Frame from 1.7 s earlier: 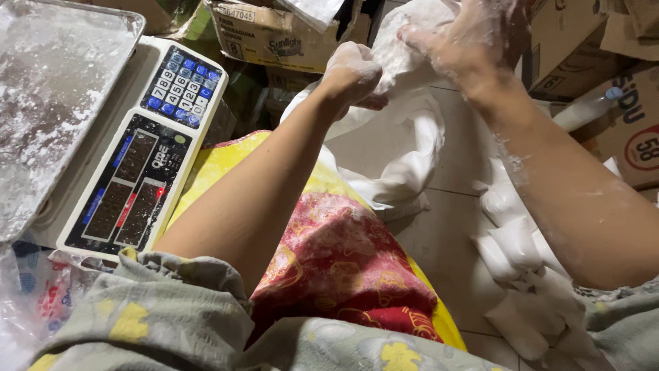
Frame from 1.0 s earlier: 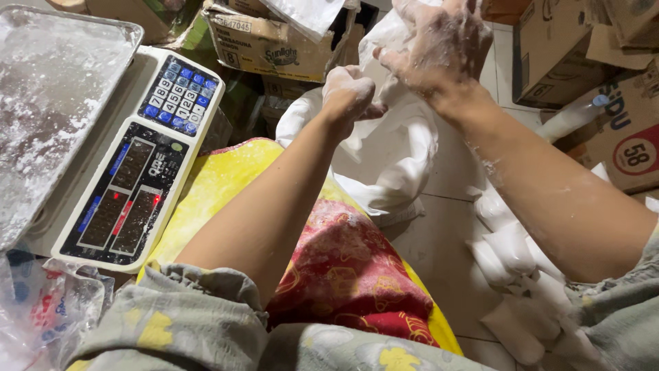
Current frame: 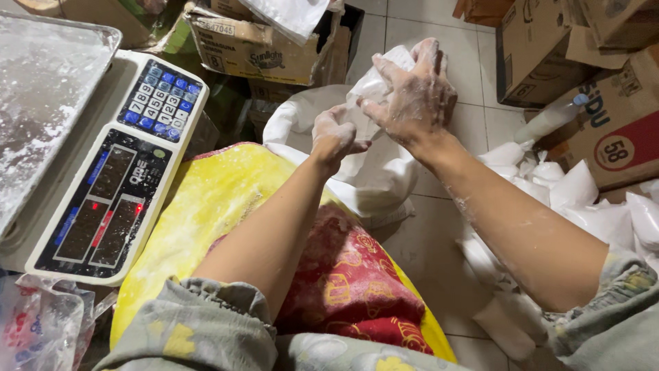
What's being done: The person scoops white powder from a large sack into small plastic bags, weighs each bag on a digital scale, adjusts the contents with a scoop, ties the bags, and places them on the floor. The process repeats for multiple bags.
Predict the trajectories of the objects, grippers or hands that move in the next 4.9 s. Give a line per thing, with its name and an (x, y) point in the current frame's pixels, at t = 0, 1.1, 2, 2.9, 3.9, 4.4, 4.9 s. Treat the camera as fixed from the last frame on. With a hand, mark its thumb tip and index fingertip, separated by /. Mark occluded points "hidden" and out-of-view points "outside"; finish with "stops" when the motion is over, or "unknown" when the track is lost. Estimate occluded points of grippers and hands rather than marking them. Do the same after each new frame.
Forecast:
small clear plastic bag of white powder: (356, 155) (359, 138) (347, 144) (310, 124) (13, 60) (26, 117) (0, 120)
white plastic scoop cup: (383, 78) (386, 54) (390, 75) hidden hidden hidden hidden
left hand: (349, 133)/(347, 107) (349, 115)/(346, 82) (334, 114)/(336, 81) (281, 88)/(286, 42) outside outside outside
right hand: (363, 107)/(378, 59) (372, 85)/(384, 29) (405, 54)/(423, 27) (312, 84)/(318, 76) outside outside outside

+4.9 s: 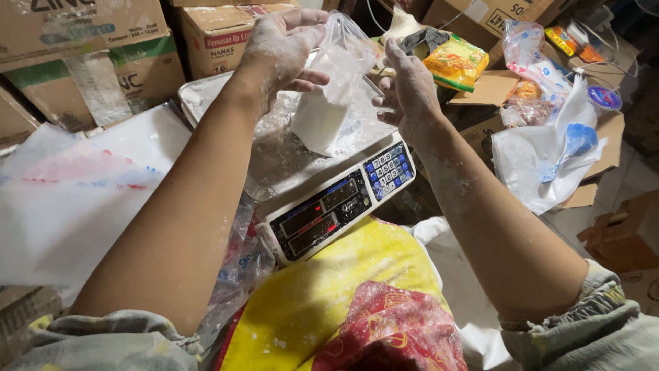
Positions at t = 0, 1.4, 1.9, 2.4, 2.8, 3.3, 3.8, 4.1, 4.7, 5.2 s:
small clear plastic bag of white powder: (324, 103) (312, 99) (312, 99) (312, 99) (312, 99) (312, 99) (322, 86) (326, 86) (332, 87) (323, 102)
blue plastic spoon: (570, 147) (570, 147) (570, 147) (570, 147) (578, 142) (501, 45) (372, 48) (358, 57) (373, 82) (388, 65)
left hand: (318, 28)/(325, 17) (304, 191)/(297, 204) (382, 225)/(393, 220) (421, 208)/(425, 201) (412, 203)/(414, 196) (364, 147)/(364, 129) (330, 116)/(293, 79) (330, 120)/(290, 73) (333, 116)/(296, 71) (360, 163)/(332, 128)
right hand: (389, 42)/(384, 64) (311, 221)/(307, 211) (492, 191)/(498, 186) (553, 158)/(576, 146) (551, 173)/(557, 166) (522, 100)/(508, 84) (411, 74)/(407, 72) (392, 79)/(392, 95) (410, 89)/(403, 97) (445, 77)/(444, 95)

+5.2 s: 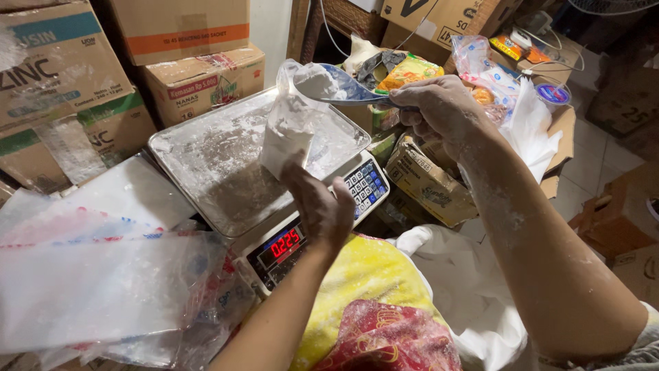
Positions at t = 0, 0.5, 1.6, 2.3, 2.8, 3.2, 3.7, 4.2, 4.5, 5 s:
small clear plastic bag of white powder: (289, 129) (289, 129) (297, 112) (296, 123) stops
blue plastic spoon: (342, 89) (348, 83) (343, 82) (347, 92) (368, 118) (412, 141) (526, 273) (511, 294) (507, 265) (547, 143)
left hand: (333, 181)/(300, 153) (349, 189)/(326, 161) (277, 117)/(257, 106) (360, 178)/(344, 164) (382, 191)/(370, 173) (405, 206)/(393, 189) (432, 244)/(434, 230) (441, 257)/(443, 243) (438, 256)/(440, 242) (423, 247)/(425, 233)
right hand: (393, 91)/(396, 107) (399, 90)/(399, 104) (375, 87)/(376, 86) (396, 102)/(388, 115) (409, 133)/(403, 143) (446, 162)/(437, 173) (547, 297)/(543, 304) (520, 327)/(526, 320) (533, 301)/(524, 301) (552, 169)/(542, 166)

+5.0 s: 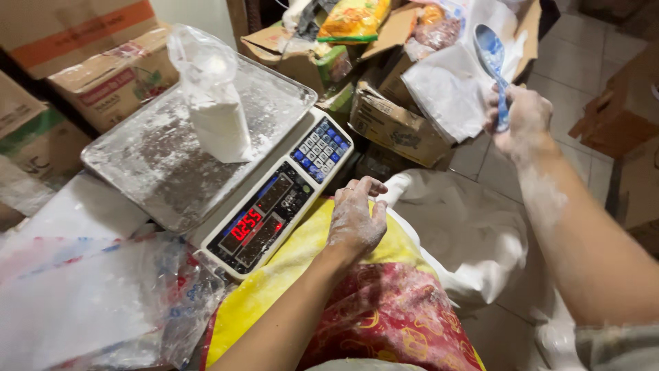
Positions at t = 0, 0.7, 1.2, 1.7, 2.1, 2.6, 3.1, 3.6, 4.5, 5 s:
small clear plastic bag of white powder: (213, 103) (213, 103) (213, 103) (213, 103) (225, 125) (203, 98) (206, 118) (230, 128) (301, 206) (298, 314)
blue plastic spoon: (493, 64) (491, 69) (483, 96) stops
left hand: (381, 204)/(381, 190) (359, 202)/(359, 191) (317, 174)/(308, 156) (180, 85)/(169, 91) (212, 72)/(216, 83) (145, 19)/(130, 19) (146, 45)/(149, 50) (204, 78)/(185, 52) (330, 135)/(341, 128) (367, 253)/(367, 241)
right hand: (508, 91)/(498, 90) (477, 83)/(496, 69) (377, 94)/(383, 73) (256, 70)/(253, 72) (234, 72)/(245, 76) (241, 18)/outside (212, 97)/(220, 60) (219, 63)/(208, 57) (267, 152)/(241, 74) (369, 280)/(406, 199)

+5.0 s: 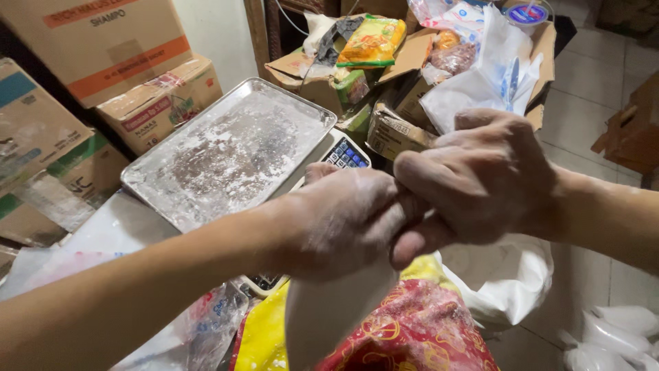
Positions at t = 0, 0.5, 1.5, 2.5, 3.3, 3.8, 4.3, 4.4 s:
small clear plastic bag of white powder: (335, 304) (390, 251) (495, 148) (418, 239) (429, 276) (426, 263) (403, 267) (399, 267)
left hand: (399, 246)/(396, 238) (407, 329)/(413, 328) (410, 88)/(426, 84) (423, 203)/(425, 205) (440, 239)/(440, 227) (420, 245)/(417, 221) (388, 231)/(390, 218) (386, 226)/(378, 209)
right hand: (404, 269)/(436, 194) (506, 338)/(546, 314) (399, 129)/(390, 128) (435, 227)/(431, 228) (446, 223)/(433, 226) (418, 236)/(415, 225) (399, 235)/(401, 226) (397, 233)/(399, 228)

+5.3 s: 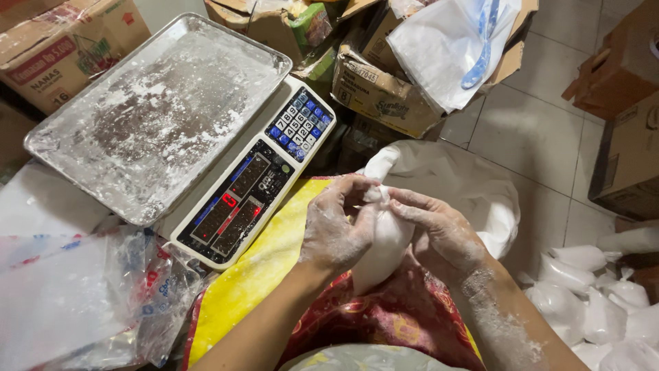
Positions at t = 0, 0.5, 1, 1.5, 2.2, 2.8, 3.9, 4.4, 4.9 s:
small clear plastic bag of white powder: (381, 245) (380, 245) (384, 247) (388, 253) (394, 223) (419, 215) (428, 236) (554, 267) (529, 341)
left hand: (375, 203)/(376, 189) (386, 203)/(384, 205) (393, 197)/(390, 202) (405, 201)/(396, 207) (405, 225)/(409, 180) (418, 211)/(418, 201) (441, 153)/(444, 171) (601, 258)/(562, 221) (535, 325)/(526, 308)
right hand: (396, 206)/(383, 192) (397, 221)/(391, 204) (396, 226)/(396, 208) (399, 222)/(399, 214) (405, 199)/(400, 215) (431, 173)/(429, 216) (433, 262)/(425, 217) (556, 277)/(545, 266) (550, 341)/(531, 329)

